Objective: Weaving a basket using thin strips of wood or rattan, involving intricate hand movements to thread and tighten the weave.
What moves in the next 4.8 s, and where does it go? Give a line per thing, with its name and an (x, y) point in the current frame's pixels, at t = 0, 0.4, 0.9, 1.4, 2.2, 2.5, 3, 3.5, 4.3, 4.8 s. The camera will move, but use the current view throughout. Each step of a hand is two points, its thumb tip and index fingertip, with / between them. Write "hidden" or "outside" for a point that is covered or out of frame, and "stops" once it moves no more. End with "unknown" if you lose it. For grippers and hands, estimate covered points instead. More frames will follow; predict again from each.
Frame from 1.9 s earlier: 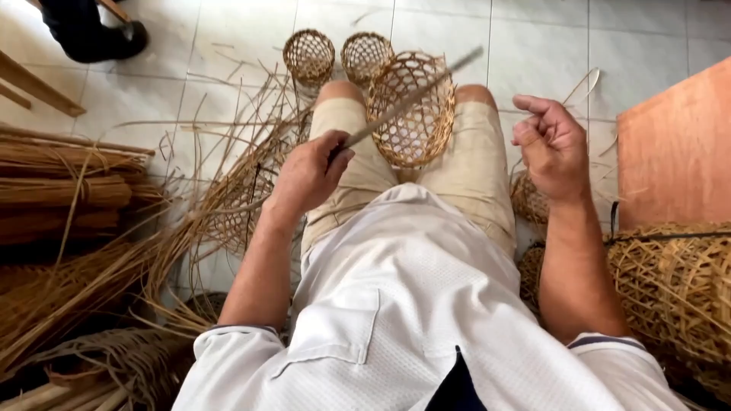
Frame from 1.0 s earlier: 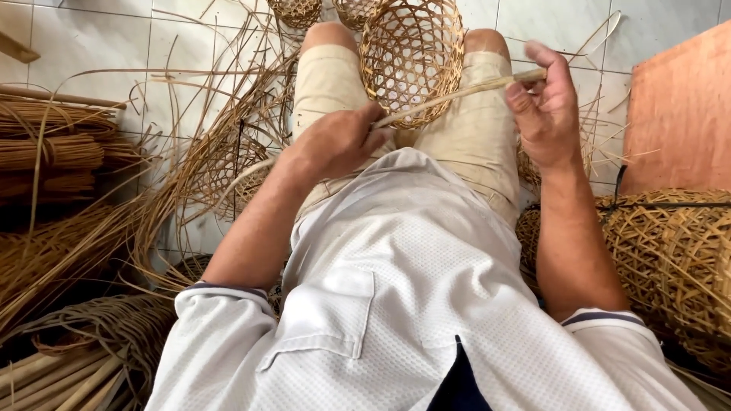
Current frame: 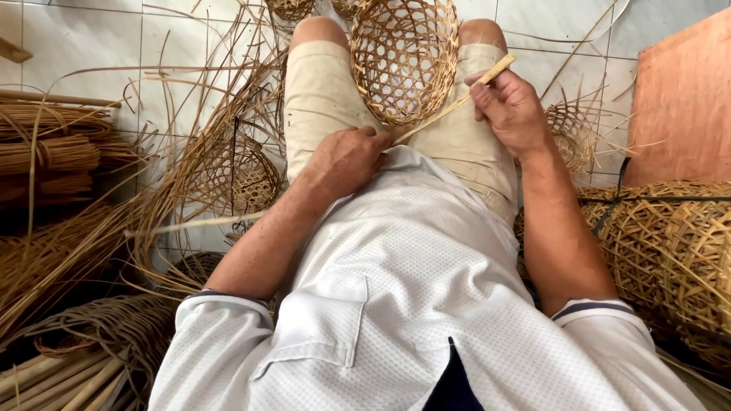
open-weave rattan basket: (404, 59) (404, 59) (405, 53) (409, 27) (426, 105) (433, 107) (429, 91) (417, 92) (418, 86) (405, 81)
long thick rattan strip: (354, 162) (319, 147) (386, 173) stops
thin rattan binding strip: (569, 62) (558, 67) (476, 48) (473, 59) (466, 80) (464, 83) (452, 114) (455, 92) (465, 67) (484, 115)
left hand: (388, 152)/(403, 123) (369, 123)/(378, 108) (428, 143)/(429, 118) (404, 75)/(397, 82) (399, 146)/(410, 111) (394, 153)/(406, 116) (435, 168)/(436, 106) (427, 162)/(432, 147) (446, 166)/(450, 149) (430, 148)/(433, 138)
right hand: (475, 92)/(468, 86) (589, 54)/(578, 73) (496, 42)/(492, 43) unknown

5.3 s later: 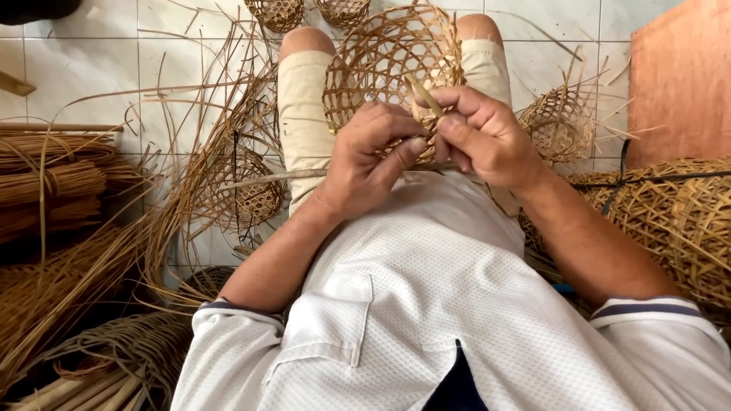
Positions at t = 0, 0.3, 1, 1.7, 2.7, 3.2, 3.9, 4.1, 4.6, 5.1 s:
open-weave rattan basket: (393, 78) (383, 74) (390, 99) (383, 88) (383, 87) (392, 83) (390, 87) (387, 88) (380, 90) (371, 92)
thin rattan binding strip: (432, 103) (423, 108) (422, 110) (443, 116) (439, 108) (433, 107) (438, 123) (437, 123) (427, 126) (435, 135)
left hand: (424, 141)/(429, 137) (433, 144)/(431, 147) (421, 75)/(423, 75) (417, 110)/(431, 99) (428, 131)/(434, 118) (427, 129)/(420, 119) (420, 136)/(419, 129) (420, 147)/(420, 140) (421, 165)/(424, 155) (432, 137)/(430, 149)
right hand: (438, 120)/(423, 107) (437, 124)/(428, 115) (432, 126)/(432, 141) (437, 131)/(442, 116) (446, 115)/(438, 110) (450, 116)/(444, 113) (432, 141)/(434, 115) (437, 137)/(434, 123) (434, 130)/(425, 122) (432, 144)/(425, 132)

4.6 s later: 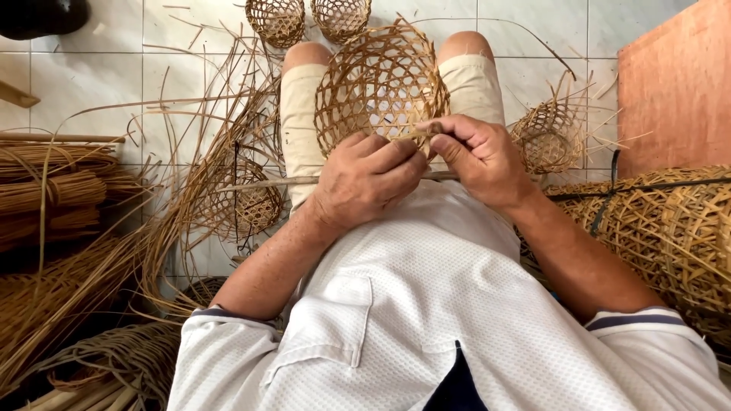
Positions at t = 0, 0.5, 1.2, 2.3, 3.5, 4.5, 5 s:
open-weave rattan basket: (382, 97) (373, 99) (376, 99) (390, 95) (383, 103) (392, 104) (396, 101)
thin rattan binding strip: (427, 132) (434, 140) (444, 139) (449, 152) (448, 162) (446, 175) (448, 169)
left hand: (421, 169)/(424, 160) (433, 142)/(430, 154) (425, 144)/(432, 133) (441, 165)/(442, 151) (440, 166)/(441, 156) (444, 181)/(440, 168) (443, 174)/(441, 160)
right hand: (434, 136)/(426, 128) (432, 150)/(425, 138) (435, 148)/(436, 137) (457, 152)/(456, 162) (448, 151)/(451, 156) (453, 184)/(455, 172) (454, 168)/(462, 160)

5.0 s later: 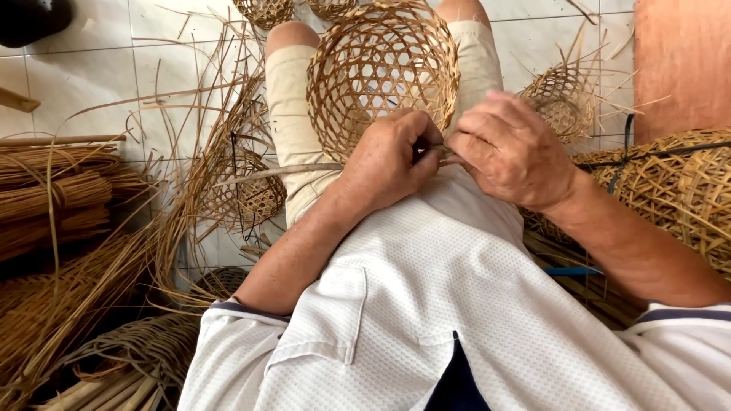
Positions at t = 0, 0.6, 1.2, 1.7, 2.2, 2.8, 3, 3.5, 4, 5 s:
open-weave rattan basket: (383, 82) (390, 81) (376, 81) (382, 85) (392, 79) (377, 85) (378, 84) (400, 80) (397, 85) (385, 78)
thin rattan binding strip: (443, 151) (454, 165) (448, 143) (450, 142) (468, 122) (472, 115) (476, 123) (477, 154) (470, 144) (460, 119)
left hand: (438, 156)/(435, 142) (443, 165)/(442, 149) (445, 157)/(440, 127) (446, 156)/(440, 127) (448, 151)/(451, 126) (446, 150)/(441, 127) (449, 153)/(442, 145) (447, 173)/(438, 166) (444, 167)/(436, 162) (430, 137)/(436, 129)
right hand: (450, 148)/(457, 139) (463, 166)/(463, 173) (458, 149)/(448, 157) (463, 151)/(452, 154) (462, 144)/(460, 151) (462, 132)/(460, 132) (459, 145)/(456, 146) (449, 166)/(449, 160) (441, 157)/(448, 158) (494, 149)/(498, 137)

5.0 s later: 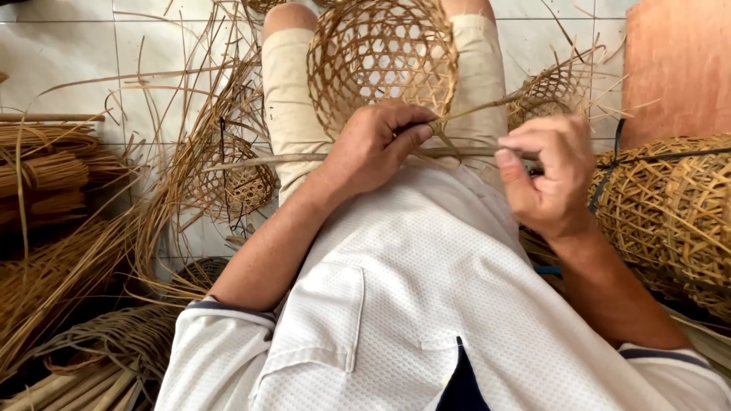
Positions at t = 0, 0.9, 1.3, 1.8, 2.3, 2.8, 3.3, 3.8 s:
open-weave rattan basket: (383, 71) (404, 62) (403, 57) (403, 57) (419, 54) (409, 57) (428, 62) (414, 71)
thin rattan binding strip: (459, 115) (444, 124) (463, 122) (486, 100) (459, 117) (474, 112) (462, 110) (479, 82)
left hand: (427, 133)/(434, 125) (445, 136)/(438, 122) (440, 136)/(438, 118) (437, 139)/(440, 119) (452, 139)/(452, 119) (433, 140)/(445, 115) (436, 131)/(447, 120) (438, 141)/(449, 94)
right hand: (491, 148)/(496, 136) (455, 119)/(455, 114) (486, 109)/(477, 106) (528, 70)/(529, 73) (473, 111)/(459, 90) (485, 101)/(483, 90) (483, 108)/(476, 103) (496, 71)/(489, 72)

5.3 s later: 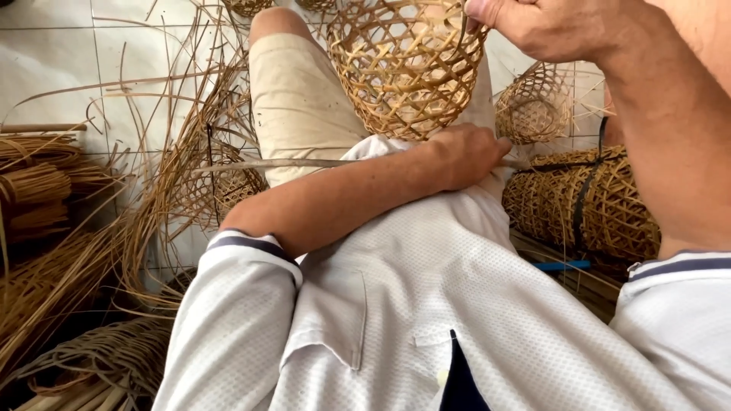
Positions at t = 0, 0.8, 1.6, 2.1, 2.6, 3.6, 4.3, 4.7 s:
open-weave rattan basket: hidden (397, 70) (396, 71) (406, 68) (400, 69) (410, 61) (413, 61) (411, 49)
long thick rattan strip: (343, 163) (293, 129) (305, 125) (302, 131) (305, 112) (308, 95) (288, 70) (289, 64)
thin rattan binding strip: hidden (431, 75) (433, 78) (424, 89) (424, 84) (444, 76) (442, 75) (449, 72)
left hand: (494, 167)/(487, 165) (350, 123)/(350, 115) (374, 108)/(373, 103) (391, 114)/(395, 106) (404, 105)/(399, 90) (404, 87)/(424, 79) (397, 77)/(408, 69) (401, 82)/(414, 58)

